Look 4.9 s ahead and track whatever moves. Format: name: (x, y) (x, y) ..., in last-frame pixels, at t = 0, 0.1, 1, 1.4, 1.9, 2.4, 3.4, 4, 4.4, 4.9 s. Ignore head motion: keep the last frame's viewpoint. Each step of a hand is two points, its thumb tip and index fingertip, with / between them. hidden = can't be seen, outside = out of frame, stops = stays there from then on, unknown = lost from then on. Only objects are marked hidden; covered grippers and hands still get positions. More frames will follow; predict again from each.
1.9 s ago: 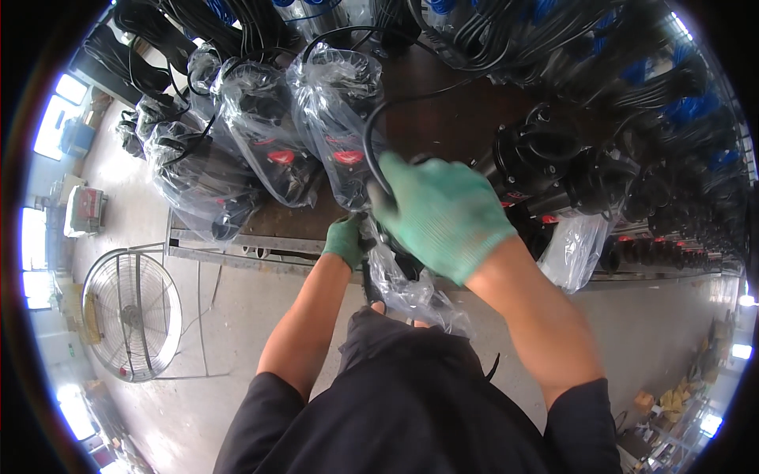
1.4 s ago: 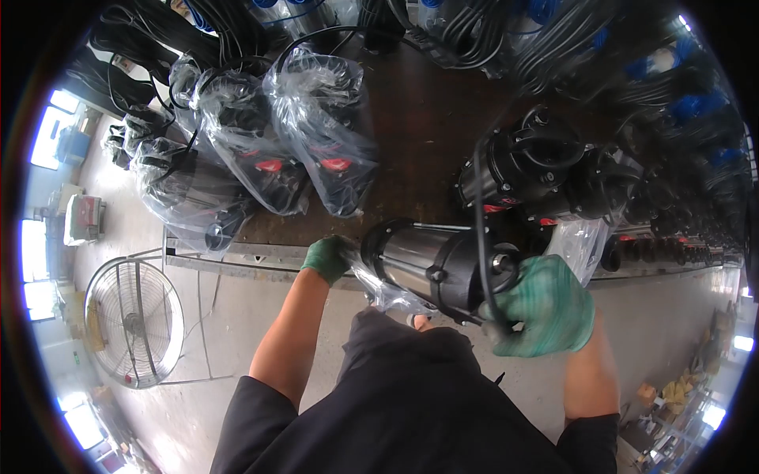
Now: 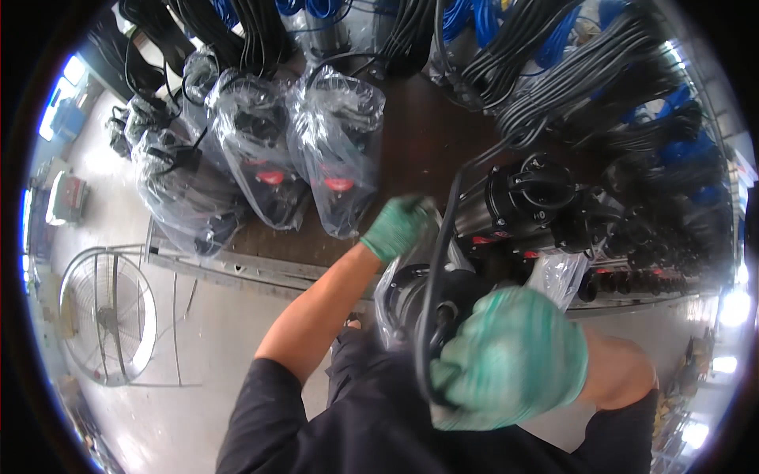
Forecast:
black and steel submersible pump: (433, 306) (414, 312) (452, 257) (452, 257) (452, 257) (452, 257) (417, 257) (422, 253) (438, 256) (443, 254)
clear plastic bag: (401, 273) (410, 243) (397, 229) (425, 222) (434, 261) (430, 257) (419, 240) (420, 244) (426, 244) (427, 250)
left hand: (426, 204)/(427, 211) (417, 187)/(422, 202) (395, 110)/(388, 97) (328, 171)/(344, 140) (387, 213)/(398, 204) (363, 217)/(385, 206) (414, 283)/(426, 235) (414, 279)/(421, 227) (424, 258)/(425, 228) (423, 245)/(453, 225)
right hand: (438, 389)/(458, 374) (453, 346)/(472, 343) (469, 186)/(473, 175) (557, 192)/(556, 184) (490, 309)/(500, 254) (456, 297)/(464, 257) (388, 319)/(379, 273) (457, 261)/(471, 239) (413, 296)/(421, 280) (454, 244)/(439, 266)

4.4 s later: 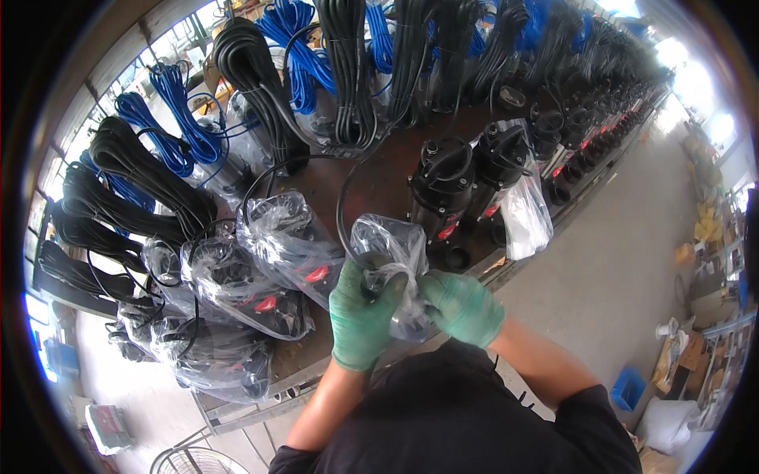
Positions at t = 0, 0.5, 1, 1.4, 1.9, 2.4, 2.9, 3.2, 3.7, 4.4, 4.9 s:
black and steel submersible pump: (391, 270) (395, 268) (400, 267) (397, 267) (393, 273) (366, 217) (363, 222) (372, 213) stops
clear plastic bag: (391, 270) (397, 274) (400, 274) (400, 281) (395, 277) (365, 221) (364, 223) (372, 213) stops
clear plastic bag: hidden hidden hidden hidden hidden hidden hidden (529, 177) (598, 105) (585, 152) (580, 195)
left hand: (400, 279)/(385, 261) (395, 273)/(399, 244) (388, 268)/(404, 246) (386, 258)/(391, 230) (378, 246)/(389, 232) (326, 178)/(326, 155) (316, 188)/(306, 164) (357, 266)/(336, 255) (513, 244)/(508, 229) (522, 185)/(515, 184) (540, 209)/(530, 196)
right hand: (418, 309)/(413, 295) (417, 255)/(420, 277) (414, 255)/(419, 231) (397, 239)/(401, 227) (421, 320)/(418, 311) (395, 265)/(393, 266) (529, 206)/(538, 190) (538, 177)/(537, 172) (631, 49)/(620, 42) (654, 140)/(653, 134) (643, 168)/(642, 168)

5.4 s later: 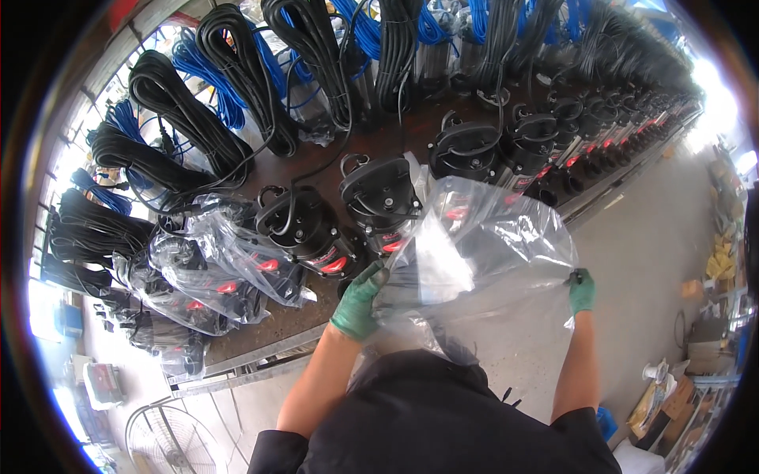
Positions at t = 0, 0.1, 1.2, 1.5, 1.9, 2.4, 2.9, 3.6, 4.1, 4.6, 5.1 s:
black and steel submersible pump: (307, 232) (307, 232) (307, 232) (307, 232) (307, 232) (307, 232) (307, 232) (288, 259) (302, 256) (309, 247) (266, 304)
clear plastic bag: (477, 258) (473, 268) (476, 287) (475, 290) (463, 293) (403, 311) (396, 341) (386, 342) (401, 347) (389, 347) (357, 362)
left hand: (385, 274)/(395, 263) (383, 273)/(396, 268) (398, 310)/(397, 306) (392, 313)/(393, 306) (384, 310)/(390, 306) (325, 310)/(337, 308) (348, 340)/(347, 332) (328, 334)/(329, 338) (347, 336)/(349, 335) (327, 301)/(329, 289) (323, 342)/(324, 333)
right hand: (574, 272)/(573, 271) (569, 278)/(568, 277) (399, 324)/(405, 314) (391, 327)/(403, 316) (412, 317)/(412, 313) (461, 294)/(460, 297) (417, 320)/(416, 317) (301, 263)/(284, 251) (304, 214)/(290, 194) (306, 206)/(294, 190) (258, 308)/(251, 294)

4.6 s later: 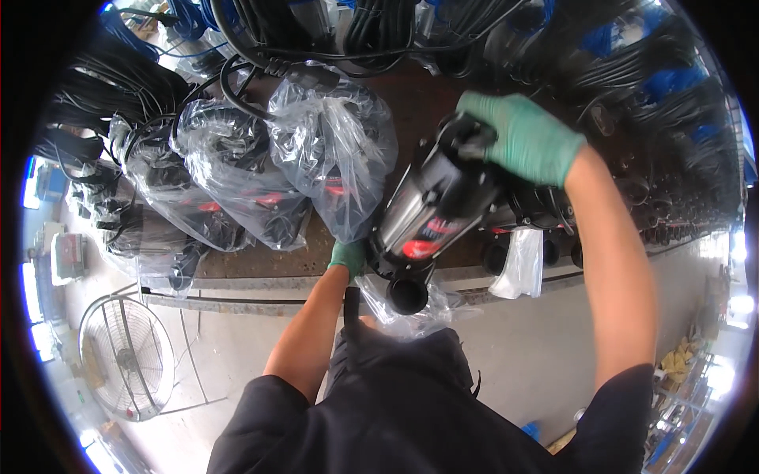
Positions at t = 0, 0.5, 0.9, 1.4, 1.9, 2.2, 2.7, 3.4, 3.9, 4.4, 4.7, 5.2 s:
black and steel submersible pump: (439, 201) (384, 272) (386, 298) (430, 308) (445, 307) (465, 328) (467, 287) (451, 223) (479, 250) (482, 258) (518, 254) (430, 247)
clear plastic bag: (415, 312) (388, 324) (381, 311) (372, 295) (392, 289) (403, 292) (415, 315) (411, 273) (416, 235) (479, 242) (458, 251) (443, 270)
left hand: (366, 240)/(370, 227) (357, 292)/(358, 280) (343, 251)/(350, 249) (355, 252)/(361, 253) (406, 235)/(404, 228) (441, 229)/(446, 215) (439, 183)/(440, 175) (404, 193)/(429, 161) (394, 216)/(394, 199) (419, 226)/(424, 202) (403, 198)/(410, 145) (409, 159)/(430, 133)
right hand: (469, 155)/(456, 125) (377, 278)/(375, 255) (384, 319)/(383, 305) (474, 364)/(448, 368) (481, 368)/(462, 364) (501, 383)/(484, 385) (456, 256)/(455, 232) (472, 246)/(488, 219) (463, 241)/(452, 249) (540, 206)/(548, 189) (562, 236)/(588, 185) (415, 242)/(408, 211)

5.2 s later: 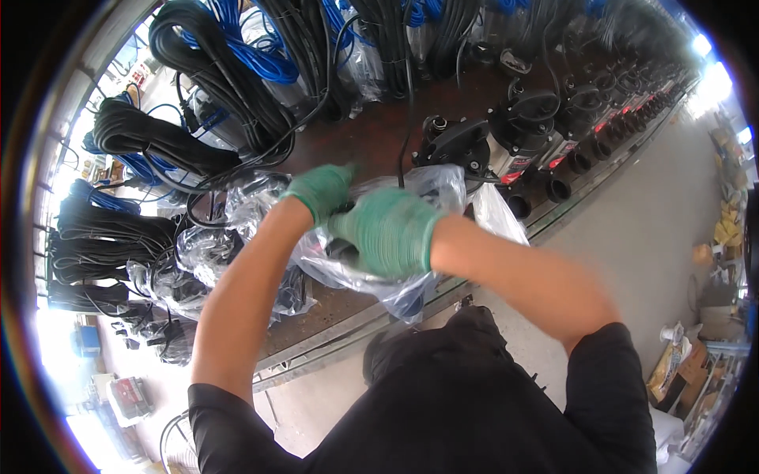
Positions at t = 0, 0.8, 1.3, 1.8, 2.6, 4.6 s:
black and steel submersible pump: (374, 255) (400, 227) (400, 227) (400, 227) (405, 239) (394, 243)
clear plastic bag: (391, 267) (377, 254) (395, 256) (402, 254) (407, 243) (399, 252)
left hand: (347, 198)/(354, 171) (316, 199)/(312, 176) (334, 242)/(329, 217) (448, 170)/(406, 138) (354, 257)/(358, 222) (388, 225)/(378, 211)
right hand: (355, 256)/(346, 237) (403, 188)/(406, 157) (470, 213)/(468, 207) (437, 232)/(443, 196) (448, 308)/(436, 245) (430, 240)/(408, 223)

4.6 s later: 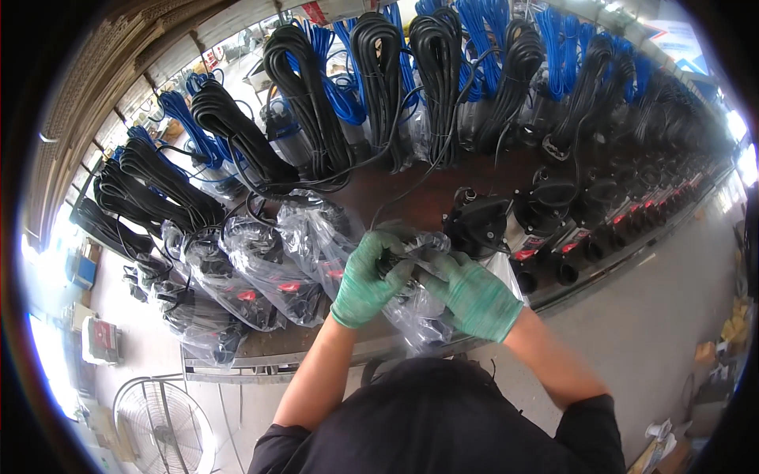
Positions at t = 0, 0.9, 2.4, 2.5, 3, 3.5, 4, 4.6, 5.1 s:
black and steel submersible pump: (409, 282) (421, 276) (393, 249) (394, 244) (403, 241) (401, 240) (402, 233) (420, 226) (420, 226)
clear plastic bag: (412, 290) (424, 297) (388, 247) (389, 243) (401, 244) (400, 242) (402, 233) (420, 226) (420, 226)
bundle of folded plastic bags: (504, 273) (504, 273) (504, 273) (504, 273) (497, 262) (490, 267) (544, 283) (575, 267) (640, 219)
left hand: (408, 266)/(403, 253) (420, 255)/(420, 234) (361, 191)/(369, 183) (366, 182)/(376, 172) (362, 189)/(373, 174) (365, 186)/(375, 172) (379, 189)/(384, 167) (568, 323)/(571, 305) (643, 265)/(633, 254)
right hand: (439, 288)/(425, 269) (426, 252)/(440, 231) (396, 292)/(399, 284) (396, 286)/(404, 275) (487, 300)/(519, 273) (494, 289)/(503, 279) (572, 331)/(576, 319) (612, 319)/(606, 285) (638, 273)/(644, 241)

